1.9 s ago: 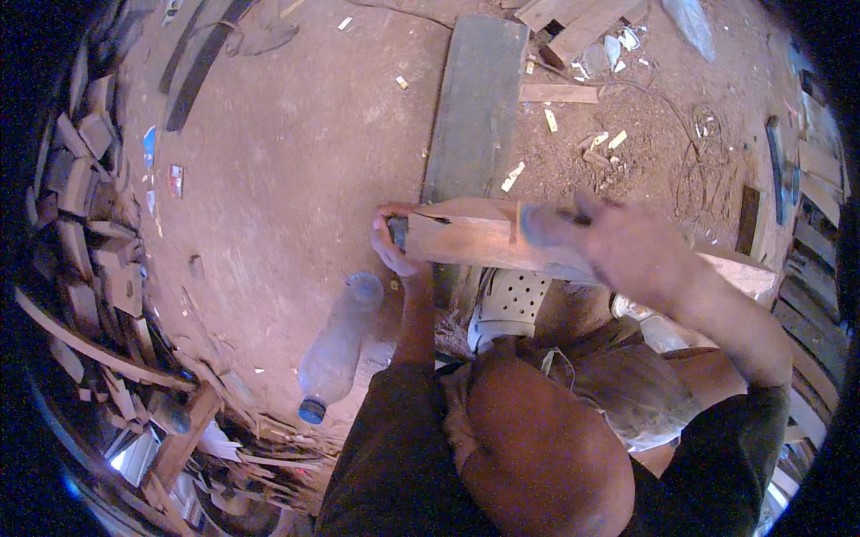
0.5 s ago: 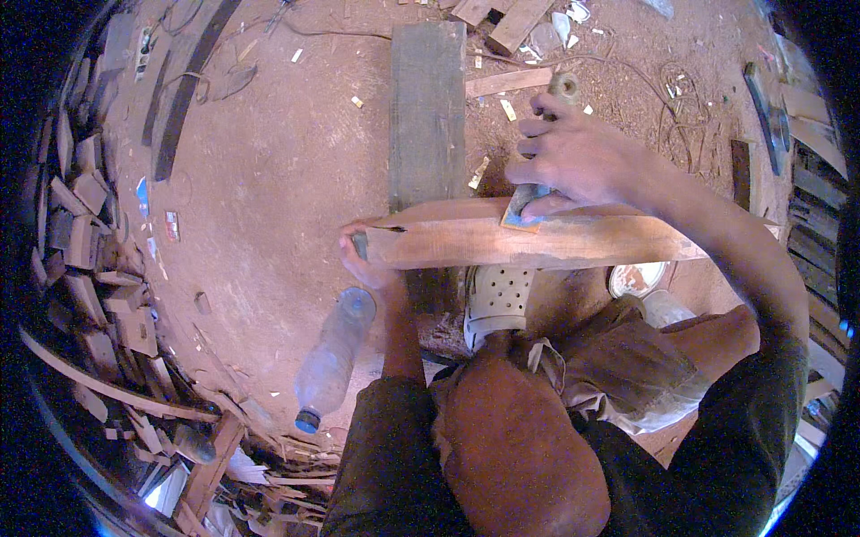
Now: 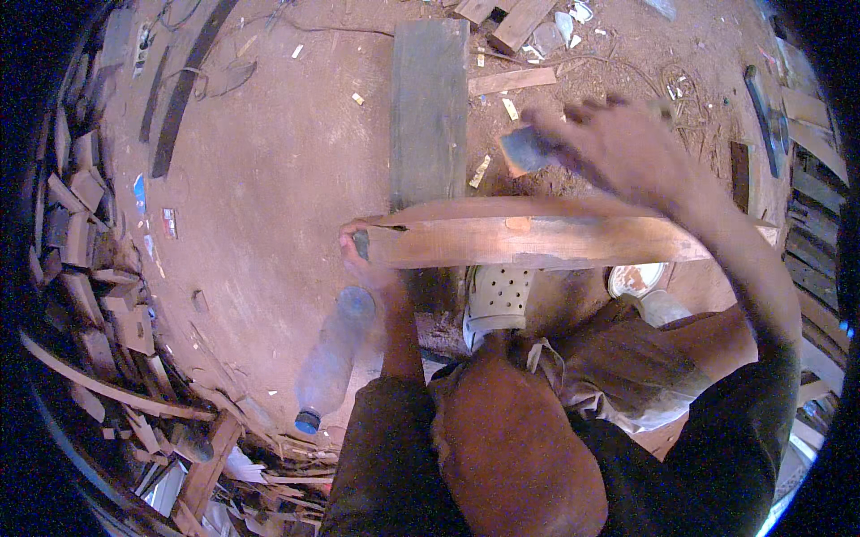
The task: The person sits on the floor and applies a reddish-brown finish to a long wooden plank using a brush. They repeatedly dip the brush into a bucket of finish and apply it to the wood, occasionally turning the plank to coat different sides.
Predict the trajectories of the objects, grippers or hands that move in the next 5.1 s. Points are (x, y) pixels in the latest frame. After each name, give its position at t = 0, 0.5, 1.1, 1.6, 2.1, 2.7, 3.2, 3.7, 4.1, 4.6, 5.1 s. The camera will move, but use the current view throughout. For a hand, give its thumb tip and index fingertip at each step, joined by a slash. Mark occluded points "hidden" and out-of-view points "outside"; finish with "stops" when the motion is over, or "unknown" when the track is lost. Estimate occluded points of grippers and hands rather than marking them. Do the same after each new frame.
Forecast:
long curved wooden plank: (571, 238) (579, 230) (590, 239) (585, 239) (591, 238) (592, 235) (592, 234) (609, 242) (675, 240) (713, 256) (726, 252)
putty knife with metal blade: (551, 140) (567, 230) (561, 277) (554, 270) (571, 271) (583, 264) (554, 259) (675, 267) (774, 277) (711, 342) (670, 309)
left hand: (345, 240)/(369, 230) (343, 232)/(367, 218) (328, 232)/(348, 218) (325, 235)/(344, 221) (322, 235)/(339, 222) (323, 233)/(341, 222) (330, 226)/(349, 216) (358, 209)/(377, 205) (606, 358)/(564, 366) (657, 408)/(623, 411) (695, 387)/(672, 390)
right hand: (557, 154)/(540, 113) (578, 255)/(546, 219) (558, 296)/(569, 254) (549, 281)/(564, 245) (567, 277)/(580, 243) (577, 268)/(594, 236) (557, 291)/(534, 239) (668, 278)/(667, 259) (767, 285)/(778, 252) (725, 335)/(709, 339) (683, 305)/(663, 302)

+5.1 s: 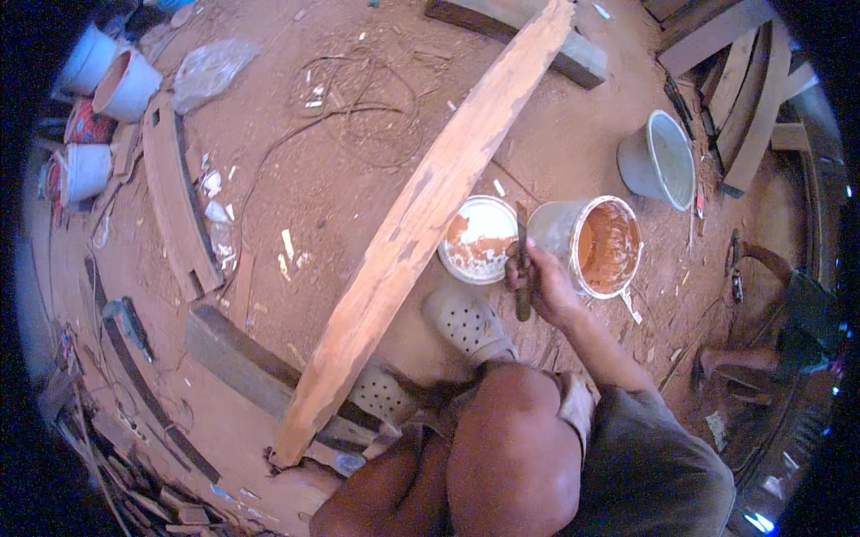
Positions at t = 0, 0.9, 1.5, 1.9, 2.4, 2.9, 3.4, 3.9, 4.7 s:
long curved wooden plank: (419, 217) (335, 347) (347, 323) (437, 217) (515, 171) (524, 161) (460, 189) (396, 229) (317, 390)
putty knife with metal blade: (523, 258) (516, 224) (513, 244) (607, 280) (594, 248) (589, 252) (586, 262) (607, 251) hidden
left hand: (508, 420)/(485, 436) (508, 392)/(492, 394) (518, 424)/(502, 419) (613, 415)/(578, 424) (660, 357)/(624, 374) (652, 323)/(625, 346) (573, 361)/(542, 377) (517, 386)/(495, 398) (372, 493)/(377, 500)
right hand: (531, 237)/(509, 260) (522, 216)/(510, 227) (519, 233)/(500, 234) (605, 290)/(607, 267) (604, 241)/(604, 244) (595, 260)/(595, 265) (590, 266)/(589, 265) (608, 258)/(602, 239) (492, 420)/(466, 402)

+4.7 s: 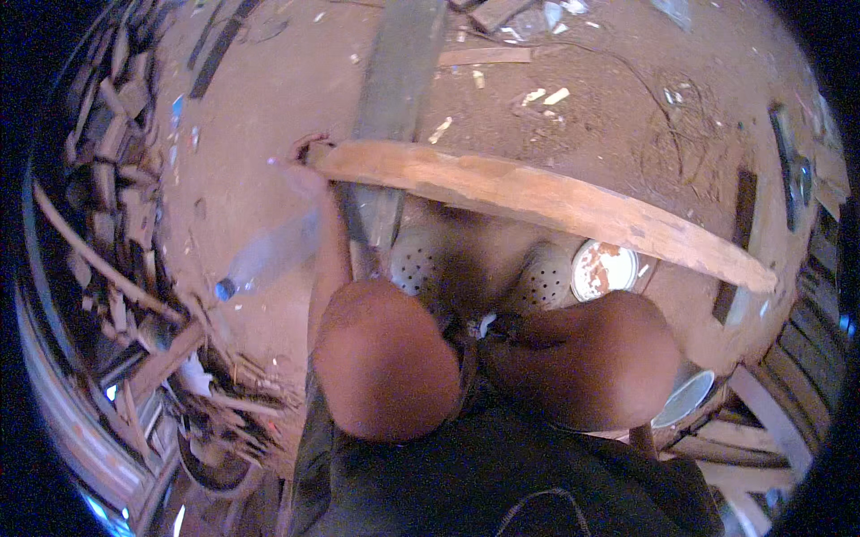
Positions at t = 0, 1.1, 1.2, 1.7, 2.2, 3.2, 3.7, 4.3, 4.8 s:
long curved wooden plank: (544, 196) (548, 197) (546, 195) (518, 193) (517, 191) (534, 199) (535, 200) (516, 191) (518, 194)
putty knife with metal blade: hidden (625, 307) (610, 268) (565, 239) (490, 251) (514, 261) (504, 257) (585, 248) (483, 257)
left hand: (417, 302)/(398, 310) (285, 138)/(321, 133) (283, 138)/(324, 134) (300, 139)/(327, 139) stops
right hand: (495, 359)/(498, 326) (613, 326)/(639, 312) (611, 287)/(626, 267) (562, 273)/(572, 232) (480, 269)/(502, 234) (506, 277)/(524, 244) (500, 288)/(507, 246) (586, 267)/(576, 232) (475, 274)/(495, 238)

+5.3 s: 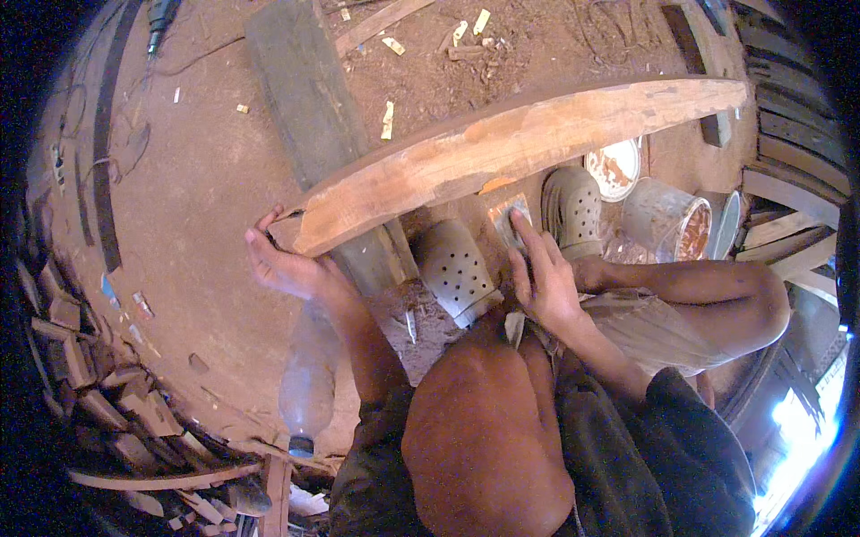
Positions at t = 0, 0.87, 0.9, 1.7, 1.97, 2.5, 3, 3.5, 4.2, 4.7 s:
putty knife with metal blade: (519, 242) (496, 212) (497, 213) (568, 244) (494, 247) (486, 216) (467, 223) (449, 259) (570, 170) (552, 237)
right hand: (517, 253)/(520, 211) (522, 237)/(480, 181) (526, 235)/(483, 180) (562, 238)/(548, 204) (494, 256)/(493, 201) (490, 236)/(490, 183) (465, 240)/(462, 190) (458, 280)/(443, 226) (569, 184)/(545, 146) (549, 252)/(553, 207)

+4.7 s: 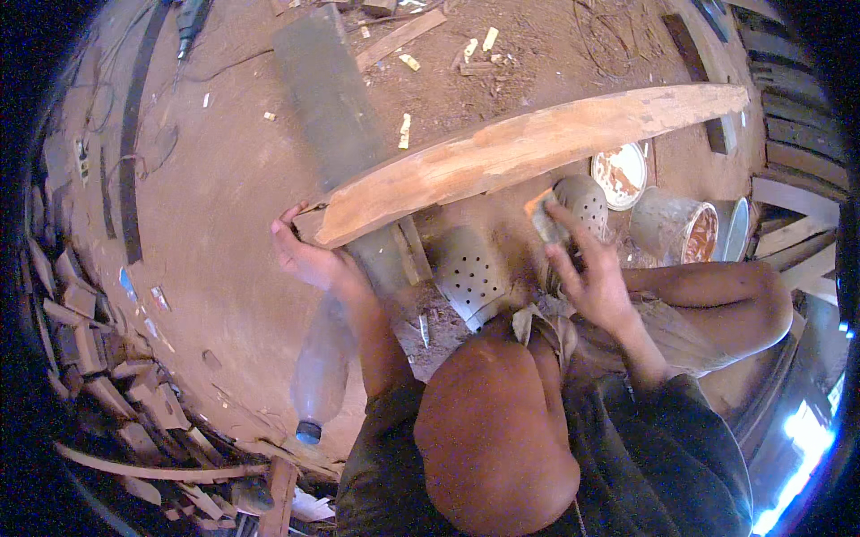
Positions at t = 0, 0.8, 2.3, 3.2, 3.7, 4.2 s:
putty knife with metal blade: (556, 235) (533, 225) (632, 170) (585, 202) (592, 227) (585, 183)
right hand: (554, 249)/(557, 207) (531, 247)/(530, 201) (632, 188)/(622, 151) (582, 203)/(591, 169) (590, 235)/(594, 201) (590, 198)/(562, 157)

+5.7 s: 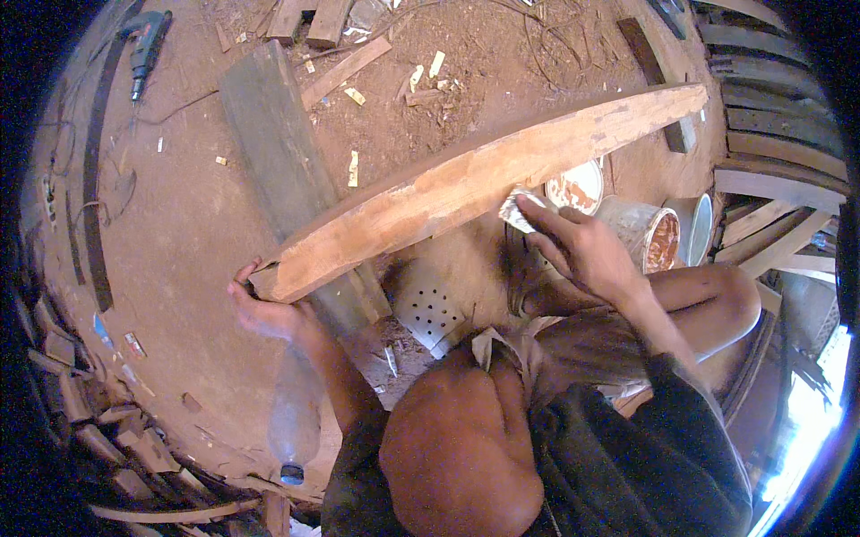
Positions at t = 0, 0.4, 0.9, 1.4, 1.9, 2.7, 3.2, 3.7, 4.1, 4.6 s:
long curved wooden plank: (494, 169) (494, 167) (440, 197) (429, 211) (398, 237) (372, 258) (391, 239) (370, 242) (396, 233) (384, 228)
putty knife with metal blade: (537, 224) (606, 170) (481, 250) (350, 205) (275, 230) (262, 256) (294, 276) (322, 254) (299, 270) (342, 255)
left hand: (226, 289)/(250, 266) (226, 284)/(255, 262) (243, 270)/(266, 253) (236, 298)/(260, 247) (298, 290)/(265, 268) (282, 314)/(257, 273) (257, 321)/(271, 262) (257, 315)/(267, 262) (252, 319)/(262, 264) (252, 313)/(257, 261)
right hand: (541, 241)/(528, 199) (603, 181)/(581, 150) (477, 254)/(461, 209) (335, 204)/(338, 200) (288, 266)/(270, 223) (279, 259)/(240, 240) (336, 288)/(286, 277) (350, 262)/(303, 249) (320, 281)/(278, 269) (355, 260)/(309, 253)

